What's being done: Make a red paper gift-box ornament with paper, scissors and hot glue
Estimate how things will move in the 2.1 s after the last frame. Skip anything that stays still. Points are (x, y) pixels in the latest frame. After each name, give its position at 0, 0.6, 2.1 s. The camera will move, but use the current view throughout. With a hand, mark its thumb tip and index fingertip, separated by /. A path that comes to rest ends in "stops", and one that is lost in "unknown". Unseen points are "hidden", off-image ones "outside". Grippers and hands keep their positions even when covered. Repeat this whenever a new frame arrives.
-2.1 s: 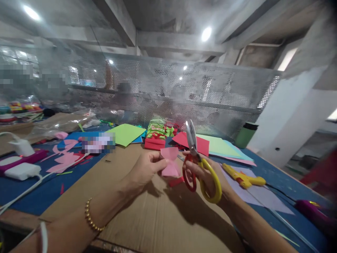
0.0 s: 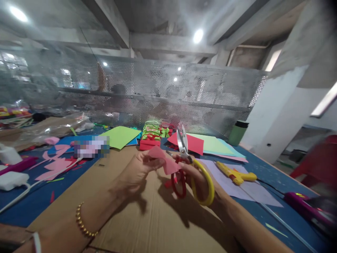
scissors with red and yellow handles: (186, 160) (188, 168) (199, 165)
small pink paper cutout: (164, 160) (172, 182) (165, 159)
left hand: (169, 161)/(168, 163) (178, 177)/(177, 181) (178, 167)/(177, 166)
right hand: (178, 163)/(173, 157) (180, 182)/(169, 164) (181, 168)/(184, 155)

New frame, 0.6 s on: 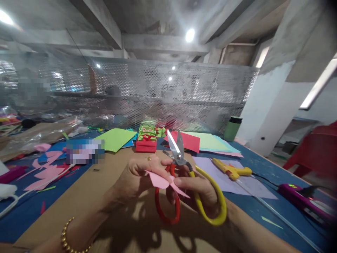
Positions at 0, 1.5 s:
scissors with red and yellow handles: (182, 167) (193, 163)
small pink paper cutout: (166, 183) (160, 159)
left hand: (171, 178)/(171, 181) (173, 167)/(172, 165)
right hand: (174, 182)/(163, 165) (176, 168)/(179, 154)

